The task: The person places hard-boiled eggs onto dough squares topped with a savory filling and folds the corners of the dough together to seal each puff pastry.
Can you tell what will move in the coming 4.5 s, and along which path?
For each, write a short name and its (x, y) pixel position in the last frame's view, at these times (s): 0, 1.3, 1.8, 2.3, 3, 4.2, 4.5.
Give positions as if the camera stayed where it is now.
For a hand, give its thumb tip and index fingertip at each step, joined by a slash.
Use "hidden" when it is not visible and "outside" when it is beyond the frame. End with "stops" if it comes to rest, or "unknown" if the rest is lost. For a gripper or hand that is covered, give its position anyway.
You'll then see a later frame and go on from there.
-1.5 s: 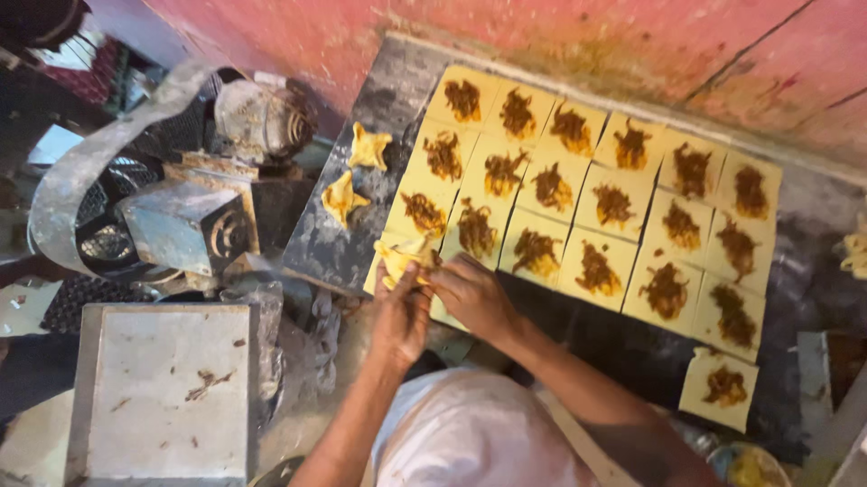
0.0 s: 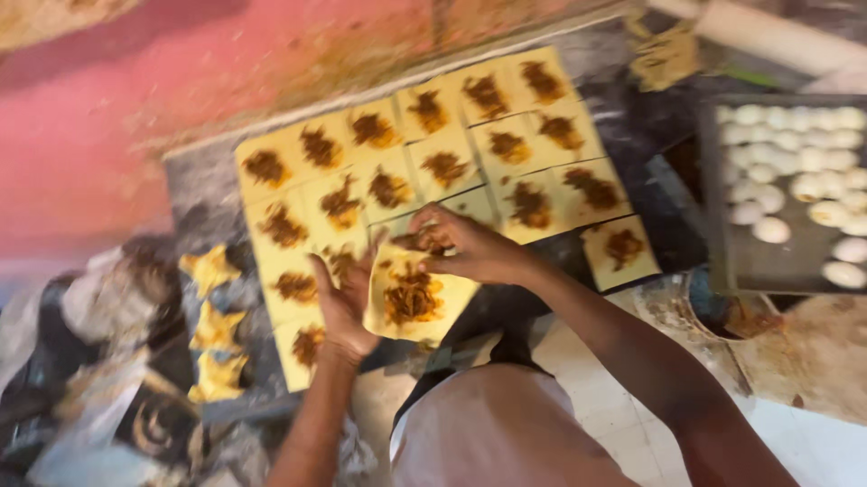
dough square with filling: (413, 291) (547, 260) (451, 326) (405, 345) (394, 335) (569, 236) (563, 235)
green-handled dough cutter: hidden (821, 35) hidden hidden (394, 296) (553, 266) (553, 266)
left hand: (316, 262)/(384, 243) (526, 250)/(539, 244) (433, 325)/(436, 313) (386, 345)/(392, 331) (376, 333)/(379, 322) (543, 225)/(559, 210) (541, 226)/(548, 212)
right hand: (421, 266)/(416, 235) (762, 93)/(763, 81) unknown

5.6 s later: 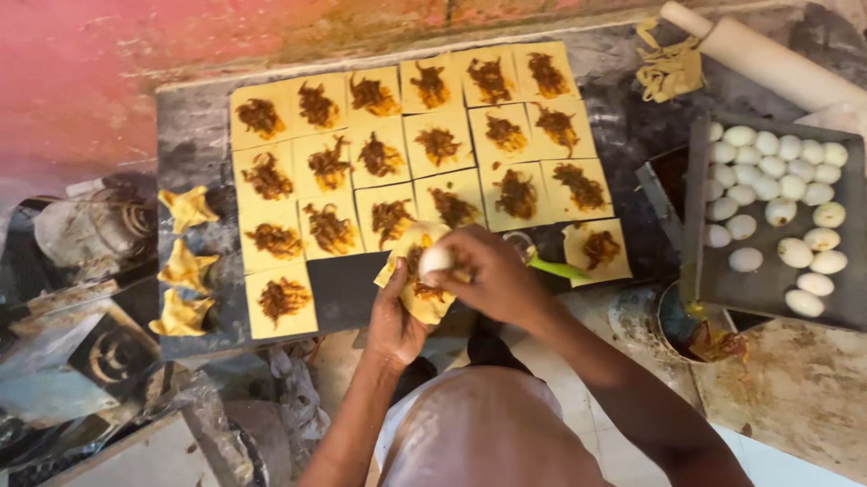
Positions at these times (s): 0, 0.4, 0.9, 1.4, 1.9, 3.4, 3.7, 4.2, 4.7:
dough square with filling: (423, 275) (387, 299) (347, 303) (336, 299) (349, 289) (391, 253) (383, 241) (395, 230) (391, 228)
peeled hard-boiled egg: (435, 262) (331, 314) hidden hidden hidden hidden hidden hidden hidden
left hand: (402, 263)/(420, 252) (326, 318)/(334, 292) (236, 325)/(249, 304) (227, 329)/(235, 299) (267, 309)/(269, 280) (352, 264)/(344, 233) (355, 244)/(346, 216) (378, 234)/(361, 213) (397, 241)/(373, 214)
right hand: (450, 278)/(456, 250) (335, 290)/(336, 258) (259, 363)/(240, 342) (239, 323)/(236, 302) (270, 306)/(274, 290) (362, 255)/(361, 223) (379, 263)/(383, 228) (434, 224)/(420, 189) (437, 226)/(418, 203)

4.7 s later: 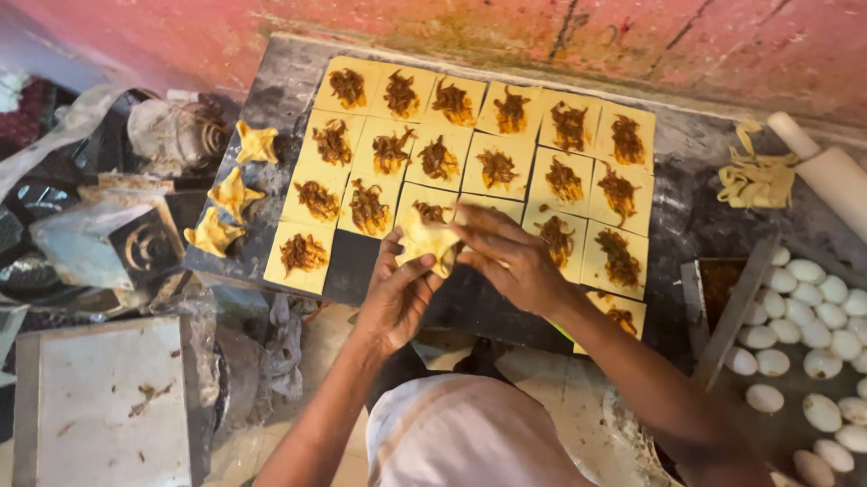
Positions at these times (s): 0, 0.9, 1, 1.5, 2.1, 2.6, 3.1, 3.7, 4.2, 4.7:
dough square with filling: (428, 241) (328, 200) (320, 196) (253, 101) (271, 113) stops
dough square with filling: (316, 199) (316, 199) (316, 199) (316, 199) (318, 201) (310, 191) (433, 226) (553, 258) (564, 276) (514, 283)
left hand: (427, 259)/(415, 225) (301, 200)/(303, 171) (289, 195)/(293, 168) (258, 97)/(236, 66) (292, 177)/(275, 163) (283, 167)/(289, 161) (396, 186)/(433, 188) (571, 236)/(596, 237) (590, 254)/(599, 245) (513, 265)/(532, 256)
right hand: (469, 258)/(459, 231) (329, 222)/(315, 202) (315, 213)/(299, 196) (376, 200)/(384, 182) (317, 178)/(328, 179) (305, 172)/(309, 162) (491, 206)/(501, 183) (864, 420)/outside outside (537, 293)/(548, 248)

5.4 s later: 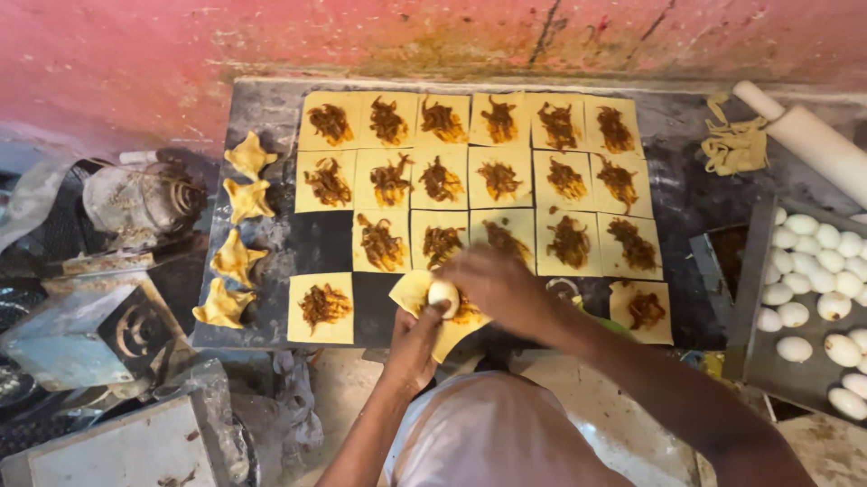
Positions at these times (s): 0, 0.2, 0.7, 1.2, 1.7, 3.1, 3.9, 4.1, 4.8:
dough square with filling: (444, 306) (382, 293) (369, 285) (419, 272) (431, 280) (426, 257) (399, 249) (395, 247) (349, 279)
left hand: (444, 302)/(445, 284) (379, 294)/(389, 273) (354, 296)/(354, 253) (423, 280)/(420, 245) (423, 263)/(435, 240) (431, 265)/(413, 215) (405, 269)/(385, 226) (411, 273)/(383, 226) (328, 292)/(321, 263)
right hand: (456, 288)/(441, 279) (405, 345)/(389, 309) (384, 294)/(378, 259) (441, 241)/(438, 235) (471, 284)/(436, 254) (462, 257)/(452, 241) (442, 286)/(435, 245) (430, 273)/(419, 253) (359, 307)/(338, 290)

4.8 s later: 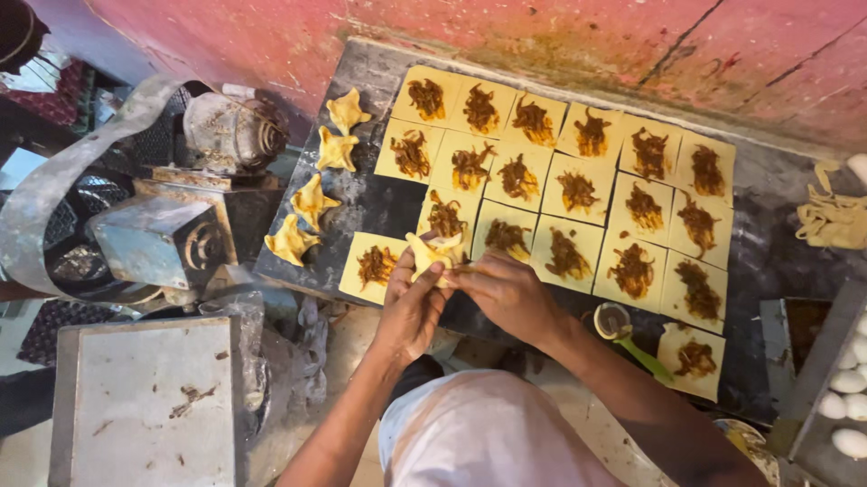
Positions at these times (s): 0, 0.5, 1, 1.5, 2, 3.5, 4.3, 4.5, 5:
dough square with filling: (435, 256) (351, 188) (362, 188) stops
dough square with filling: (374, 266) (374, 266) (384, 259) (459, 305) (542, 314) (398, 299) (449, 301) (467, 307) (570, 287)
green-handled dough cutter: (629, 341) (629, 341) (629, 341) (629, 341) (629, 341) (418, 264) (543, 329) stops
thin dough strip: hidden hidden hidden hidden hidden hidden (486, 259) (532, 316) (483, 283)
left hand: (436, 263)/(432, 232) (324, 248)/(318, 244) (364, 261)/(357, 258) (395, 261)/(472, 264) (521, 296)/(639, 279) (368, 276)/(387, 266) (426, 268)/(461, 269) (453, 274)/(492, 279) (633, 290)/(644, 288)
right hand: (459, 286)/(448, 263) (346, 192)/(354, 183) (393, 246)/(401, 238) (502, 268)/(498, 243) (647, 332)/(633, 319) (427, 272)/(421, 249) (496, 280)/(499, 263) (556, 300)/(553, 290) (823, 429)/(828, 424)

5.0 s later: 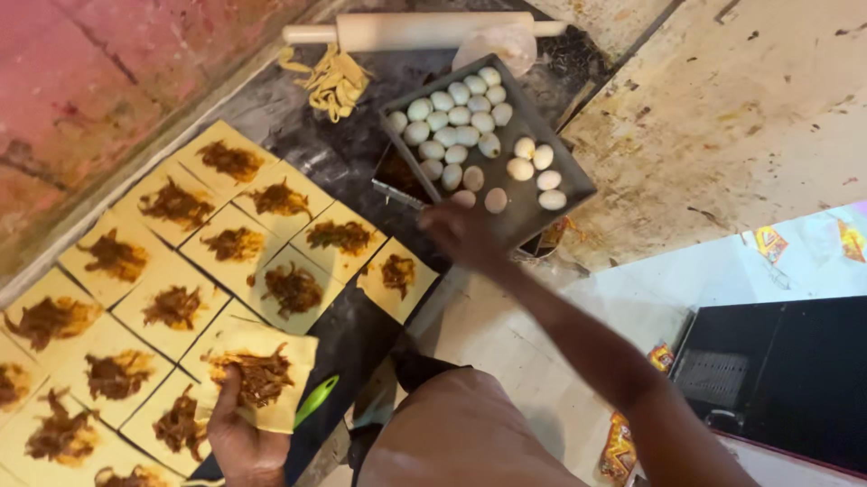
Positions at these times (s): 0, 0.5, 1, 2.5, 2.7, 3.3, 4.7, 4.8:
dough square with filling: (257, 375) (289, 331) (290, 353) outside outside outside outside outside
left hand: (233, 373)/(245, 346) (213, 356)/(254, 311) (234, 383)/(261, 342) outside outside outside outside outside
right hand: (430, 229)/(428, 222) (487, 149)/(487, 136) (340, 304)/(328, 272) outside outside outside outside outside

